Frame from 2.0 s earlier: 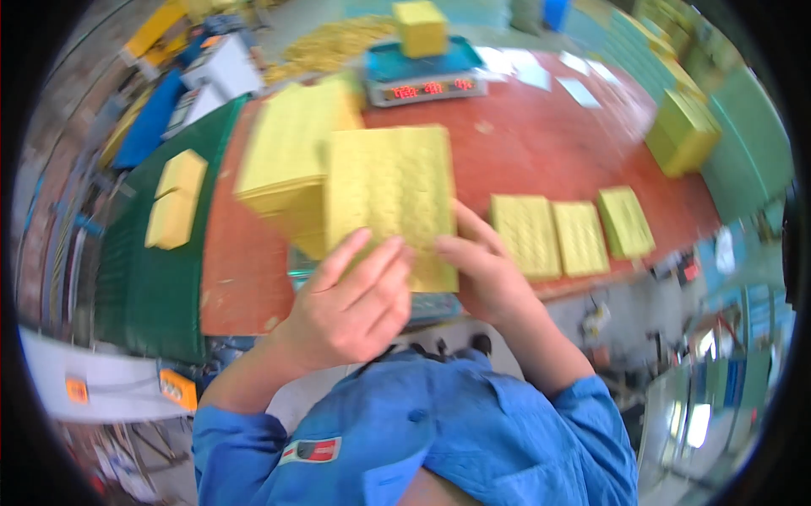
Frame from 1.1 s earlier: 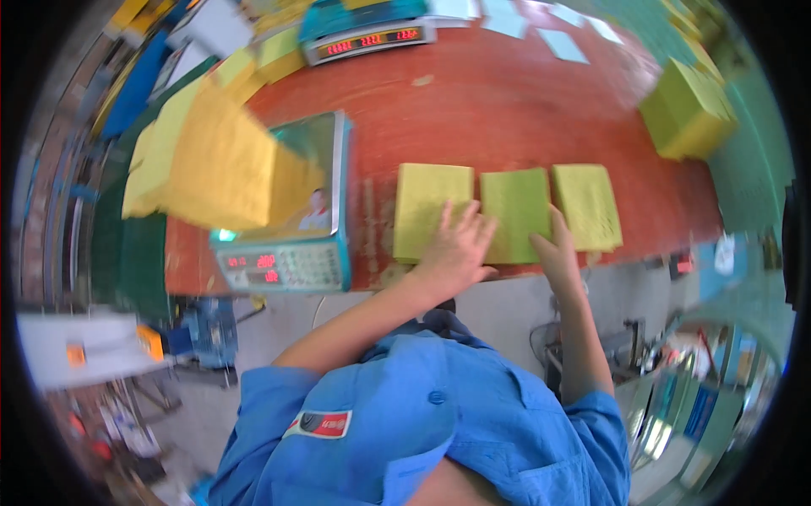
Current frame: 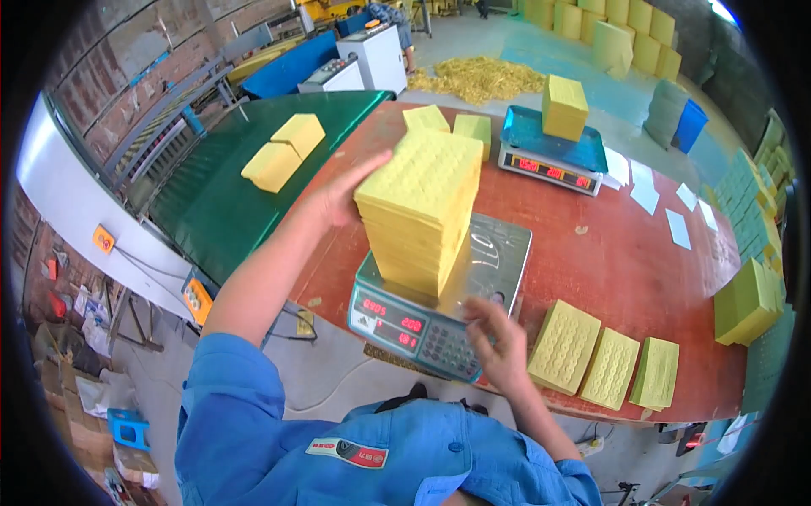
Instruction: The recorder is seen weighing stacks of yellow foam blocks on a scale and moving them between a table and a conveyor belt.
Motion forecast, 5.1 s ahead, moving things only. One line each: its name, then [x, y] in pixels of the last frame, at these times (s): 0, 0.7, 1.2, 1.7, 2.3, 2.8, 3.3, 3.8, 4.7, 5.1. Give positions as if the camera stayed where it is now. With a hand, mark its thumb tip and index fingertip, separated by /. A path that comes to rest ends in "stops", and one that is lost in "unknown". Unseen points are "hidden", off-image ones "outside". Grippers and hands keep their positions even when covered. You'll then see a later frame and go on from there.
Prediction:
tall stack of yellow embossed sheets: [421, 213] [518, 276] [658, 286] [696, 290] [726, 295] stops
block of yellow sheets: [271, 166] [271, 166] [271, 166] [271, 166] [271, 166] [271, 166] [271, 166] [271, 166] [283, 200] [296, 285]
left hand: [391, 152]/[405, 167] [510, 219]/[518, 244] [668, 252]/[665, 262] [721, 274]/[708, 285] [733, 280]/[716, 251] [375, 252]/[369, 243] [241, 265]/[241, 260] [236, 183]/[235, 182] [284, 201]/[290, 195] [292, 290]/[298, 253]
right hand: [474, 329]/[471, 307] [508, 343]/[485, 329] [674, 353]/[656, 337] [706, 325]/[693, 321] [699, 366]/[700, 357] [654, 328]/[655, 313] [368, 380]/[357, 365] [308, 336]/[307, 331] [292, 326]/[296, 324] [316, 318]/[311, 312]

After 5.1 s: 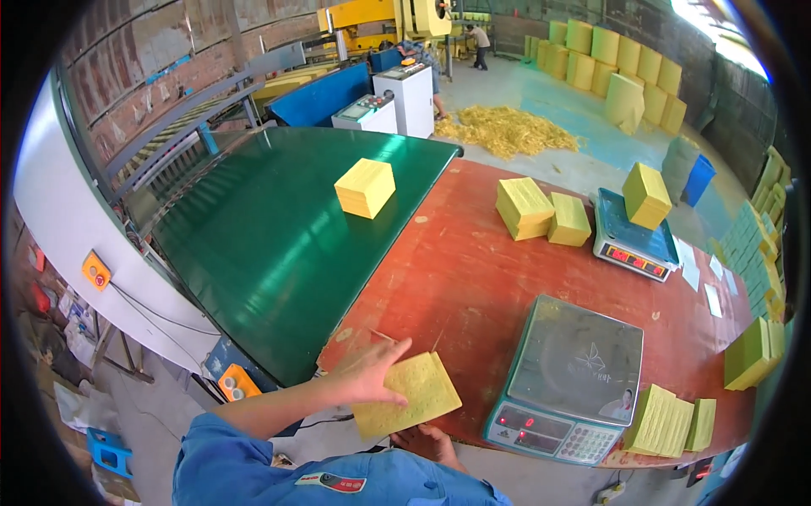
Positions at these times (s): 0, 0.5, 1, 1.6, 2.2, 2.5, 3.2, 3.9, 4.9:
block of yellow sheets: [405, 395] [411, 390] [400, 349] [451, 340] [591, 343] stops
block of yellow sheets: [365, 187] [365, 187] [365, 187] [365, 187] [365, 187] [365, 187] [382, 195] [416, 378] [518, 369]
left hand: [402, 402]/[404, 354] [376, 386]/[375, 353] [366, 359]/[371, 337] [408, 354]/[425, 329] [569, 321]/[572, 333] [390, 226]/[377, 215] [373, 193]/[374, 192] [394, 352]/[376, 305] [415, 357]/[454, 350]
right hand: [421, 426]/[403, 414] [423, 419]/[420, 404] [425, 389]/[439, 350] [462, 413]/[495, 375] [610, 356]/[611, 348] [451, 396]/[445, 375] [420, 409]/[417, 392] [436, 382]/[453, 353] [568, 396]/[557, 361]

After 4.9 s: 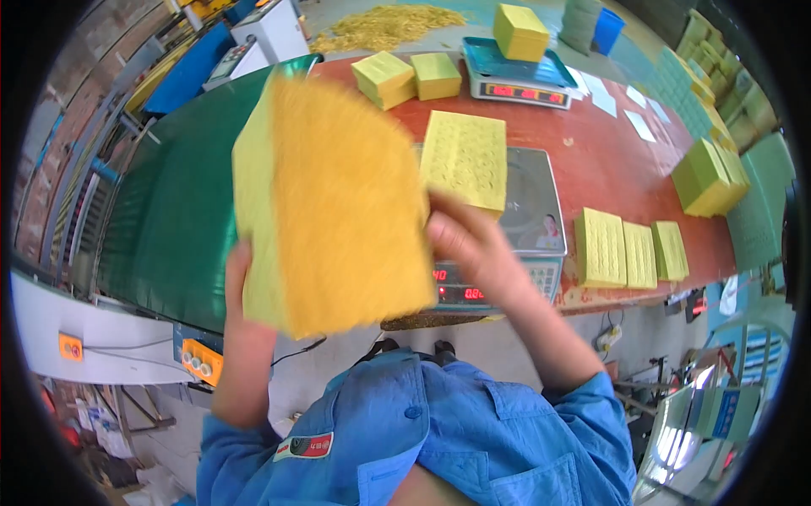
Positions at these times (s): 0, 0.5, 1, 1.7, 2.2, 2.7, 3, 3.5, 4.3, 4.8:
block of yellow sheets: [464, 164] [464, 164] [464, 164] [469, 190] [466, 176] stops
block of yellow sheets: [332, 209] [458, 120] [459, 125] [474, 120] [472, 106] stops
left hand: [248, 238]/[284, 219] [425, 79]/[432, 92] [431, 89]/[434, 103] [434, 126]/[444, 123] [316, 268]/[298, 248] [314, 267]/[299, 248] [312, 266]/[298, 248] [300, 255]/[296, 248] [619, 284]/[623, 278] [632, 289]/[639, 273]
right hand: [426, 224]/[421, 197] [509, 117]/[491, 126] [502, 127]/[488, 137] [515, 123]/[499, 111] [588, 273]/[580, 262] [573, 278]/[563, 270] [571, 278]/[562, 270] [564, 278]/[557, 272] [564, 299]/[554, 296] [623, 333]/[615, 330]

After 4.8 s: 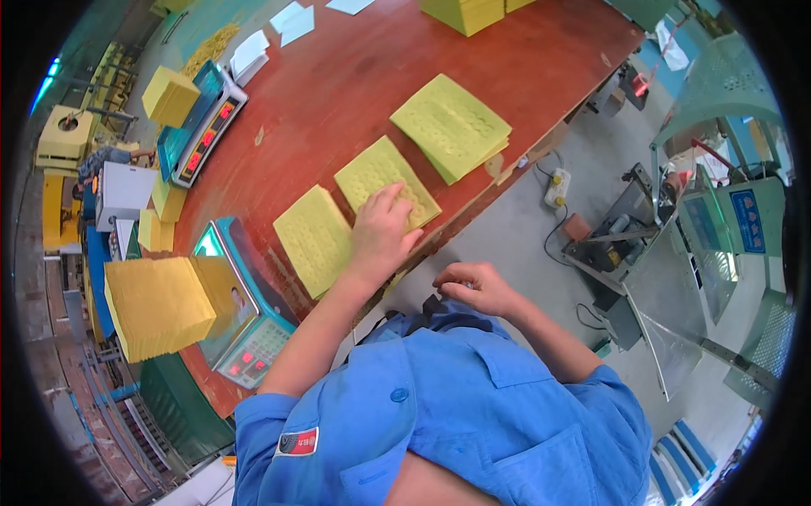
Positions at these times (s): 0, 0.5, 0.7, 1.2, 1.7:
thin bunch of yellow embossed sheets: [385, 185] [385, 185] [385, 185] [387, 189] [415, 232]
left hand: [418, 232]/[409, 209] [460, 174]/[453, 161] [432, 176]/[426, 163] [394, 242]/[390, 230] [423, 289]/[416, 286]
right hand: [446, 289]/[439, 287] [463, 282]/[454, 278] [477, 268]/[467, 265] [463, 269]/[452, 264] [451, 236]/[440, 230]

